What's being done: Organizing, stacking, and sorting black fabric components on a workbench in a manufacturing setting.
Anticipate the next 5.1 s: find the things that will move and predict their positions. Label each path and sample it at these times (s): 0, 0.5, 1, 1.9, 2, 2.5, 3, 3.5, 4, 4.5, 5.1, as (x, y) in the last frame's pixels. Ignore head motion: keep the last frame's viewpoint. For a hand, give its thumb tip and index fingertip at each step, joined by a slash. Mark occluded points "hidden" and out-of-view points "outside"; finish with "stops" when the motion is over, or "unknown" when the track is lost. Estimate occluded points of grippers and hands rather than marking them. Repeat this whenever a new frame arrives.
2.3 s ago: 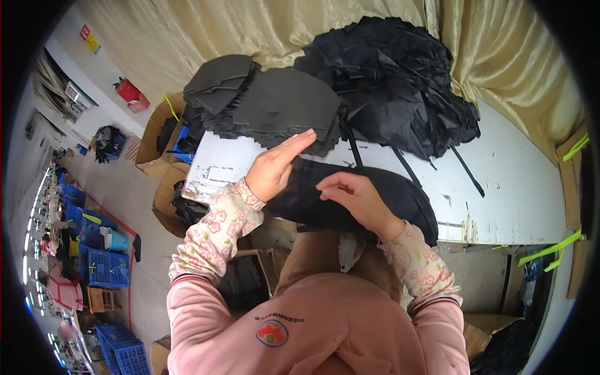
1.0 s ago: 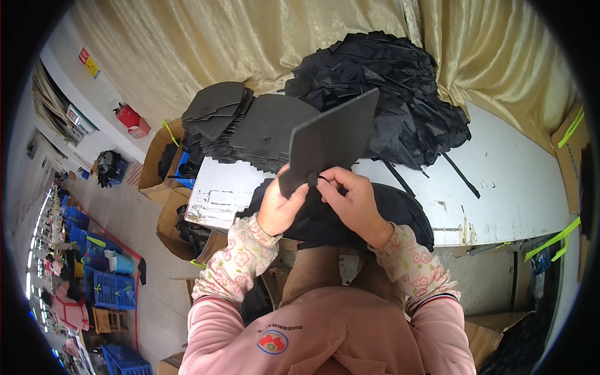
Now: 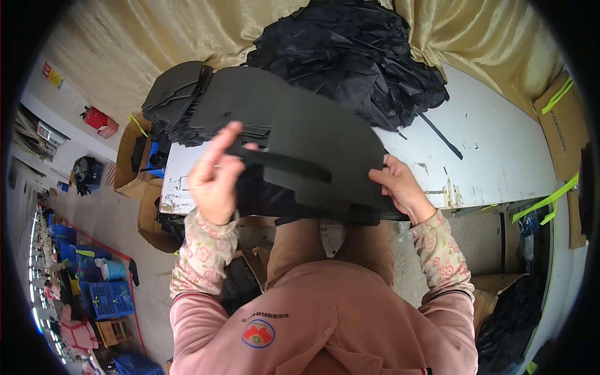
dark gray foam panel: (323, 155) (360, 185) (360, 181) (366, 180) (366, 181) stops
black fabric piece with strap: hidden hidden hidden hidden hidden (351, 95) (339, 92) (343, 92) (321, 60) (187, 65) (235, 126)
left hand: (240, 167)/(226, 129) (192, 182)/(185, 175) (348, 206)/(367, 213) (355, 221)/(366, 220) (367, 258)/(374, 263) unknown
right hand: (372, 173)/(370, 164) (392, 193)/(398, 186) (401, 183)/(401, 177) (400, 193)/(406, 181) (401, 192)/(407, 184) (371, 130)/(379, 126) (348, 106)/(356, 112) (363, 76)/(372, 81) (346, 41)/(362, 50) (199, 179)/(216, 144) (288, 162)/(272, 117)

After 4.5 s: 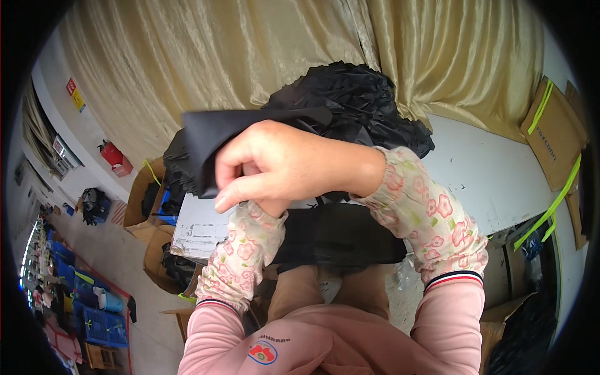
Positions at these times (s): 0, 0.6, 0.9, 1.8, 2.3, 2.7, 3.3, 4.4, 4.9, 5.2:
black fabric piece with strap: (230, 129) (258, 178) (252, 184) (260, 197) (288, 192) (277, 168) (299, 178) (318, 237) (290, 235) (290, 235)
left hand: (255, 154)/(266, 139) (232, 189)/(241, 174) (236, 199)/(239, 182) (259, 228)/(291, 221) (256, 212)/(261, 206) (282, 202)/(277, 169) (232, 220)/(223, 221) (243, 247)/(242, 244) (247, 224)/(247, 214) (256, 199)/(253, 173)
right hand: (240, 199)/(249, 183) (294, 207)/(283, 173) (285, 204)/(275, 181) (308, 171)/(297, 162) (294, 115)/(285, 110) (214, 94)/(214, 79) (360, 87)/(362, 83) (361, 278)/(354, 252) (341, 241)/(332, 217) (302, 225)/(299, 223)

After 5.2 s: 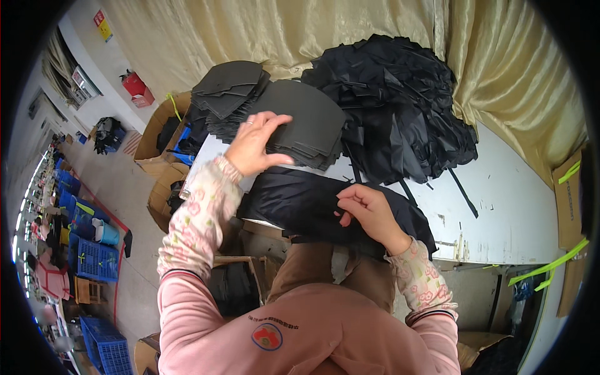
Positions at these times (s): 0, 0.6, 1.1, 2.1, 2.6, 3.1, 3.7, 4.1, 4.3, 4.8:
dark gray foam panel: (300, 114) (322, 101) (415, 187) (391, 218) (389, 216) (393, 216) (393, 213) (402, 230) stops
black fabric piece with strap: hidden hidden hidden hidden hidden hidden (378, 146) (379, 134) (380, 126) (394, 78)
left hand: (289, 161)/(290, 130) (284, 142)/(287, 121) (319, 194)/(350, 175) (223, 177)/(221, 171) (370, 243)/(382, 247) (376, 242)/(379, 235) (365, 275)/(386, 241) (362, 275)/(385, 244) (365, 266)/(381, 234) (390, 170)/(369, 128)
right hand: (339, 205)/(335, 201) (339, 191)/(344, 190) (359, 212)/(355, 195) (410, 236)/(417, 230) (420, 230)/(420, 224) (414, 239)/(421, 230) (420, 232)/(428, 227) (377, 151)/(378, 142) (391, 103)/(396, 101) (394, 7)/(386, 5)

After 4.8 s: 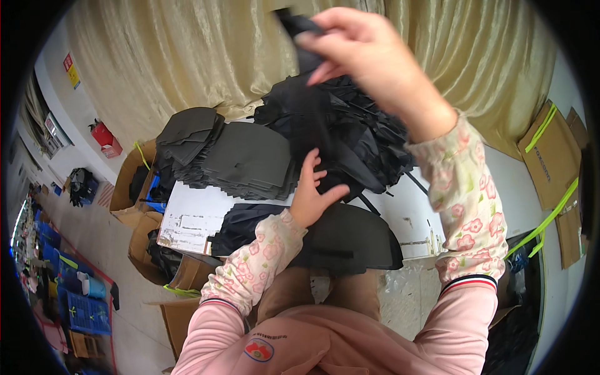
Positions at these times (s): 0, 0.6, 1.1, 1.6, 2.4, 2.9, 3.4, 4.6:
dark gray foam panel: (248, 154) (248, 154) (248, 154) (248, 154) (248, 154) (248, 154) (248, 154) (284, 153)
black fabric piece with strap: (317, 108) (253, 162) (262, 226) (289, 253) (307, 223) (309, 235) (278, 228) (278, 228)
left hand: (343, 188)/(318, 154) (245, 165)/(261, 163) (164, 309)/(217, 320) (288, 276)/(300, 259) (216, 226)/(223, 218) (227, 243)/(236, 233) (207, 220)/(215, 215) (259, 197)/(258, 175)
right hand: (305, 45)/(301, 44) (314, 177)/(309, 129) (320, 189)/(309, 177) (332, 197)/(329, 184) (413, 215)/(407, 213) (366, 270)/(362, 248) (351, 269)/(344, 248) (287, 206)/(290, 203)

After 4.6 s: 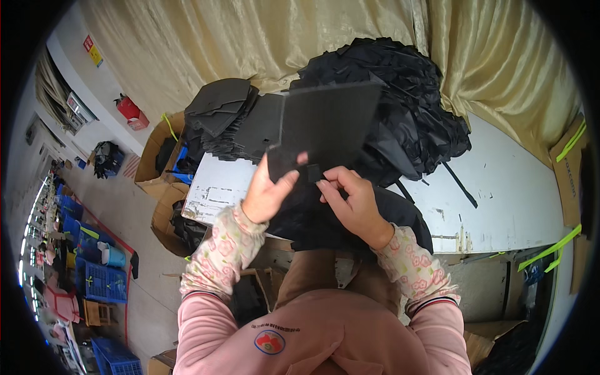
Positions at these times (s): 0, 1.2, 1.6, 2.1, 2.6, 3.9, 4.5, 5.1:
dark gray foam panel: (323, 129) (374, 209) (385, 221) (383, 221) (380, 220) (390, 232) stops
black fabric piece with strap: hidden hidden hidden hidden (363, 165) (363, 159) (383, 133) (381, 115)
left hand: (293, 175)/(295, 151) (219, 174)/(213, 156) (216, 198)/(213, 192) (350, 253)/(369, 266) (374, 241)/(380, 235) (365, 280)/(388, 247) (371, 225)/(374, 197) (374, 163)/(371, 157)
right hand: (323, 187)/(327, 184) (400, 229)/(405, 222) (412, 237)/(419, 229) (421, 229)/(421, 223) (418, 236)/(423, 228) (379, 180)/(374, 171) (408, 105)/(405, 103) (427, 81)/(420, 74)

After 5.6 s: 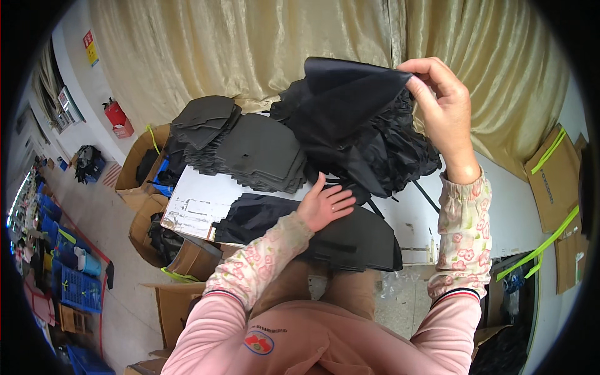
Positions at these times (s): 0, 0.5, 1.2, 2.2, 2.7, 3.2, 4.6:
black fabric piece with strap: (349, 108) (360, 141) (380, 171) (336, 176) (320, 226) (318, 228) (306, 229)
left hand: (323, 174)/(343, 186) (326, 152)/(324, 153) (370, 163)/(359, 145) (240, 197)/(235, 190) (246, 244)/(251, 234) (243, 228)/(248, 220) (253, 226)/(238, 237)
right hand: (412, 80)/(406, 71) (439, 131)/(438, 120) (382, 129)/(377, 123) (432, 150)/(429, 147) (404, 253)/(400, 251) (405, 255)/(402, 255) (348, 274)/(345, 259)

